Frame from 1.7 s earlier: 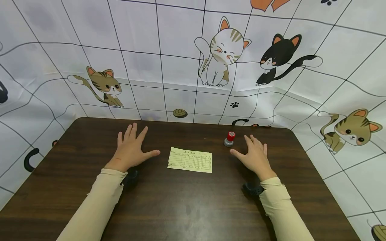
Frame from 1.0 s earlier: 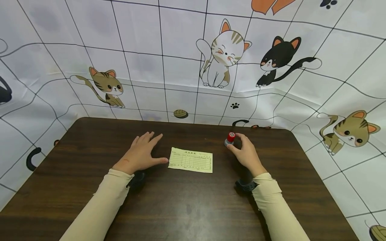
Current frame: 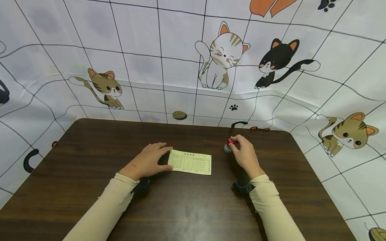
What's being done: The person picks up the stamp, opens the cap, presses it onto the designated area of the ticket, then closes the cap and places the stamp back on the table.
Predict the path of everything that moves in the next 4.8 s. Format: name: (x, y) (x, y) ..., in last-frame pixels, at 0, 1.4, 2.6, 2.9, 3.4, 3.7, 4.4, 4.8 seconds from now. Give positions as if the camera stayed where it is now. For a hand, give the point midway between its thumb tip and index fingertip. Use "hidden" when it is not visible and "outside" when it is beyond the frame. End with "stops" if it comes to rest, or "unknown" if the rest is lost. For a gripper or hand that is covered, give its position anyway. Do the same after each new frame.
red and gray stamp: (229, 144) (230, 145) (230, 145) (230, 145) (228, 144) (221, 145) (202, 150) (200, 151)
round translucent stamp cap: (227, 150) (228, 151) (228, 151) (228, 151) (225, 149) (217, 149) (193, 151) (190, 152)
left hand: (171, 157) (179, 160) (180, 161) (180, 161) (180, 157) (182, 152) (191, 151) (191, 152)
right hand: (228, 142) (228, 142) (228, 143) (228, 142) (225, 140) (221, 142) (205, 151) (203, 152)

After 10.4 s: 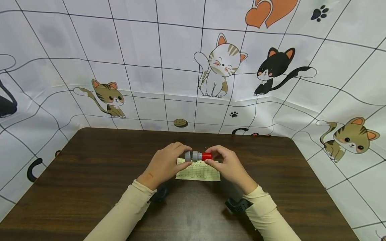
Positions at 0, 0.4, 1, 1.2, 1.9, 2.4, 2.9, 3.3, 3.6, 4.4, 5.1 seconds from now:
red and gray stamp: (202, 156) (208, 152) (214, 151) (216, 151) (217, 150) (218, 149) (218, 150) (218, 150) stops
round translucent stamp cap: (188, 157) (181, 151) (169, 150) (166, 150) (163, 152) stops
left hand: (189, 156) (181, 152) (168, 150) (166, 150) (162, 151) (161, 149) (179, 163) (181, 169) (181, 168) stops
right hand: (203, 157) (208, 153) (214, 153) (215, 152) (217, 151) (218, 151) (219, 150) (218, 151) (218, 151) (220, 148) (222, 148)

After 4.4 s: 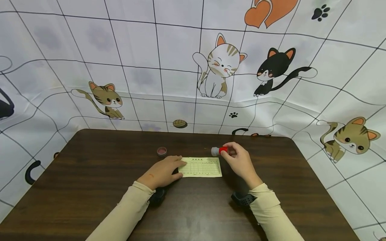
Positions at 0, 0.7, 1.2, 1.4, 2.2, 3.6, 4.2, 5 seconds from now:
red and gray stamp: (220, 151) (221, 152) (221, 152) (222, 151) (222, 152) (218, 155) (214, 158) (213, 160)
right hand: (219, 150) (221, 149) (221, 149) (222, 148) (223, 149) (216, 151) (210, 156) (210, 158)

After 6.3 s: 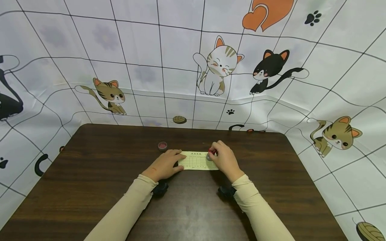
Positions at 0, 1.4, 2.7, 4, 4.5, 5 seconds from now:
red and gray stamp: (210, 154) (211, 154) (210, 154) (217, 147) (227, 144) (227, 144)
right hand: (207, 153) (207, 153) (207, 154) (215, 143) (229, 141) (229, 141)

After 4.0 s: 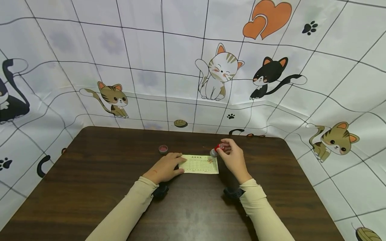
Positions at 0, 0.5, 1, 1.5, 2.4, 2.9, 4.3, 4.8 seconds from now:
red and gray stamp: (217, 150) (227, 148) (227, 147) (227, 148) (227, 148) stops
round translucent stamp cap: (163, 149) (163, 149) (163, 149) (163, 149) (163, 149) (163, 149) (166, 147) (169, 144)
right hand: (216, 146) (229, 144) stops

